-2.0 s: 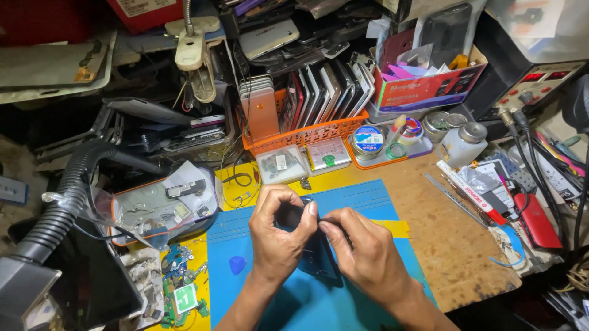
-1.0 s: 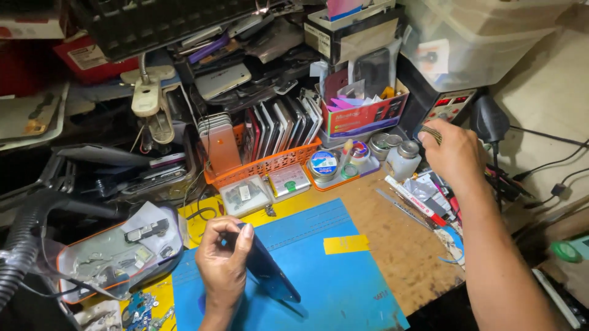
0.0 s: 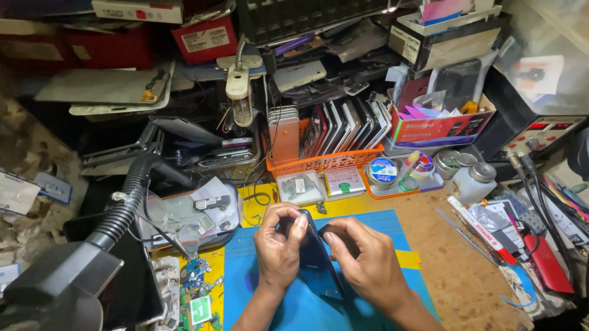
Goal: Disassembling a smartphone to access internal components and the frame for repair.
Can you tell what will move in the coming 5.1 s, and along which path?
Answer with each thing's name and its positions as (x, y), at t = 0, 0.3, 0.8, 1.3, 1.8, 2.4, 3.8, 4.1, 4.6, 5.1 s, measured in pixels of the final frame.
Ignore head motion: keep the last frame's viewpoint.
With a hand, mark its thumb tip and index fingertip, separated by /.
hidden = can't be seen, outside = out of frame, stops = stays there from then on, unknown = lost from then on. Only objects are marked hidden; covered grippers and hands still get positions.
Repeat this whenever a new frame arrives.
dark blue smartphone: (316, 256) (315, 257) (319, 259) (320, 259) (316, 256) (317, 251) (331, 249) (333, 249) (327, 253) (326, 251)
black pry card with yellow print: (337, 234) (329, 232) (331, 244) (330, 239) (330, 243) (335, 237) (354, 239) (358, 237) (360, 243) (356, 237)
left hand: (301, 217)/(301, 220) (304, 218)/(303, 222) (310, 222)/(310, 220) (310, 225)/(310, 222) (302, 220)/(306, 215) (295, 217)/(298, 220) (312, 243)/(325, 222) (318, 237)/(328, 217) (304, 220)/(327, 213) (309, 214)/(324, 205)
right hand: (328, 237)/(327, 233) (325, 239)/(328, 237) (329, 250)/(344, 257) (328, 244)/(343, 252) (328, 250)/(336, 255) (334, 242)/(344, 249) (351, 243)/(354, 249) (345, 247)/(345, 212) (350, 244)/(349, 232) (347, 239)/(348, 226)

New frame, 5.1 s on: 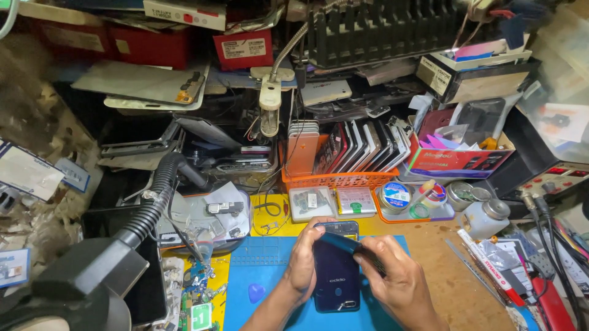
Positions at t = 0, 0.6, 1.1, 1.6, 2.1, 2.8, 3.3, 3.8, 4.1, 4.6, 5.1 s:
dark blue smartphone: (336, 268) (334, 268) (334, 267) (334, 268) (343, 282) (351, 283) (344, 287) (337, 286) stops
black pry card with yellow print: (370, 258) (365, 257) (363, 256) (367, 255) (389, 278) (389, 256) stops
left hand: (322, 229)/(338, 222) (317, 227)/(332, 219) (316, 225)/(331, 218) (321, 229)/(334, 222) (330, 256)/(370, 244) outside/(369, 250) (386, 326)/(368, 254) (378, 314)/(369, 262) (377, 313)/(368, 267) (369, 315)/(365, 270) (368, 311)/(354, 279)
right hand: (358, 258)/(360, 246) (355, 257)/(355, 244) (352, 256)/(353, 240) (355, 256)/(359, 243) (376, 266)/(376, 256) (376, 305)/(366, 283) (375, 315)/(366, 288) (376, 312)/(371, 288) (378, 311)/(372, 280) (376, 310)/(370, 280) (369, 315)/(365, 286)

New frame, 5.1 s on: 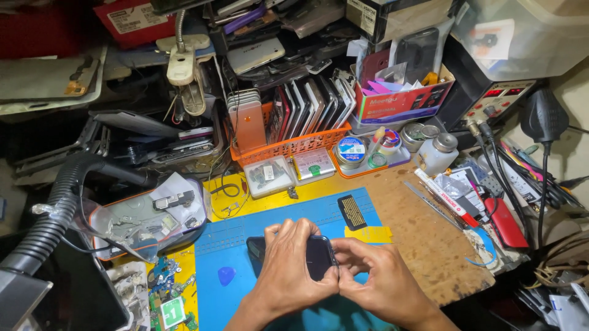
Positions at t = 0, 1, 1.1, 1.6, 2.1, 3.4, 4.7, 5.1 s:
dark blue smartphone: (299, 257) (300, 259) (298, 258) (307, 260) (308, 261) (313, 262) stops
left hand: (332, 270)/(316, 244) (334, 276)/(327, 219) (331, 274)/(323, 215) (345, 307)/(330, 218) (338, 294)/(333, 234) (346, 295)/(339, 221) (350, 298)/(357, 244) (350, 295)/(357, 244)
right hand: (336, 273)/(328, 247) (343, 268)/(326, 243) (337, 279)/(325, 244) (336, 282)/(318, 257) (337, 278)/(318, 254) (341, 274)/(327, 253) (362, 286)/(341, 274) (360, 284)/(346, 275)

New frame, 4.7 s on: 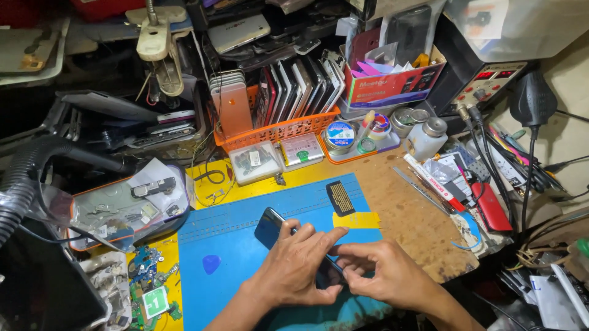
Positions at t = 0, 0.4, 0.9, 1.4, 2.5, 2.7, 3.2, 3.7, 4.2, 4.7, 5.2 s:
dark blue smartphone: (299, 248) (300, 248) (299, 248) (307, 239) (283, 220) (286, 223) (293, 221) (295, 224) (302, 222) stops
left hand: (336, 285)/(344, 231) (337, 282)/(344, 231) (338, 281)/(345, 229) (336, 245)/(294, 187) (305, 215)/(256, 174) (306, 218)/(257, 174) (320, 243)/(265, 172) (318, 243)/(271, 172) (320, 251)/(275, 174) (322, 253)/(279, 177) (321, 254)/(282, 174)
right hand: (349, 273)/(329, 261) (347, 271)/(333, 263) (353, 268)/(348, 267) (339, 264)/(335, 237) (320, 267)/(308, 239) (320, 269)/(309, 241) (318, 262)/(311, 230) (319, 264)/(309, 234) (325, 236)/(320, 208) (330, 238)/(319, 216) (328, 237)/(320, 215)

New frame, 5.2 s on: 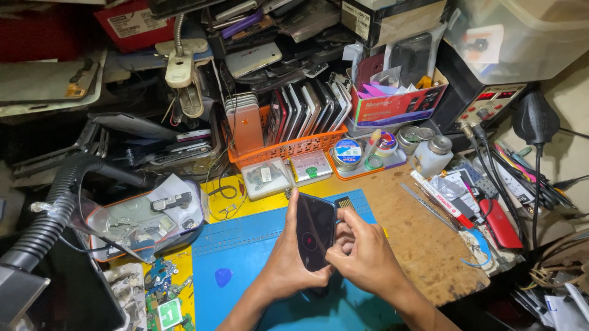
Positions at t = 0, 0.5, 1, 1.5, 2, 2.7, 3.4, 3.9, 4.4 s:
dark blue smartphone: (315, 234) (309, 241) (310, 245) (298, 239) (317, 231) (310, 231) (306, 230) (294, 227) (294, 222)
left hand: (331, 267)/(293, 189) (323, 257)/(292, 192) (316, 258)/(299, 194) (299, 242)/(299, 215) (313, 230)/(266, 186) (335, 233)/(298, 189) (327, 225)/(303, 192) (296, 207)/(285, 185) (302, 216)/(285, 188)
right hand: (338, 251)/(330, 229) (321, 274)/(315, 217) (319, 268)/(309, 215) (315, 285)/(307, 243) (343, 255)/(339, 256) (331, 219)/(316, 196) (331, 215)/(318, 209) (306, 225)/(298, 190) (309, 218)/(299, 190)

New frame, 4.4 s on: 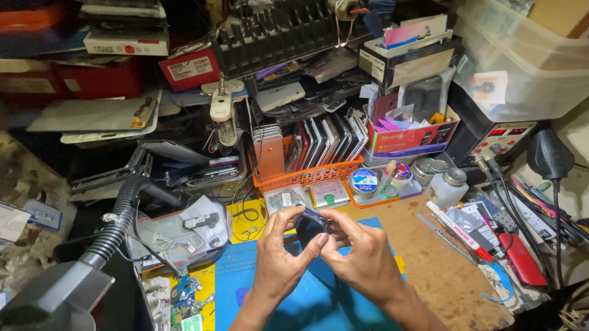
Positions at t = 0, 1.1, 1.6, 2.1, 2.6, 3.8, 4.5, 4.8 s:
dark blue smartphone: (315, 243) (311, 239) (312, 246) (305, 241) (307, 245) (294, 241) (304, 239) (305, 241)
left hand: (322, 238)/(306, 211) (320, 232)/(302, 213) (310, 232)/(295, 209) (322, 243)/(285, 200) (309, 247)/(296, 204) (294, 240)/(275, 196) (309, 237)/(281, 196) (308, 237)/(279, 197)
right hand: (328, 240)/(320, 213) (333, 257)/(323, 226) (328, 264)/(319, 239) (324, 277)/(311, 252) (314, 258)/(307, 243) (327, 290)/(313, 258) (334, 285)/(325, 259) (336, 284)/(326, 259)

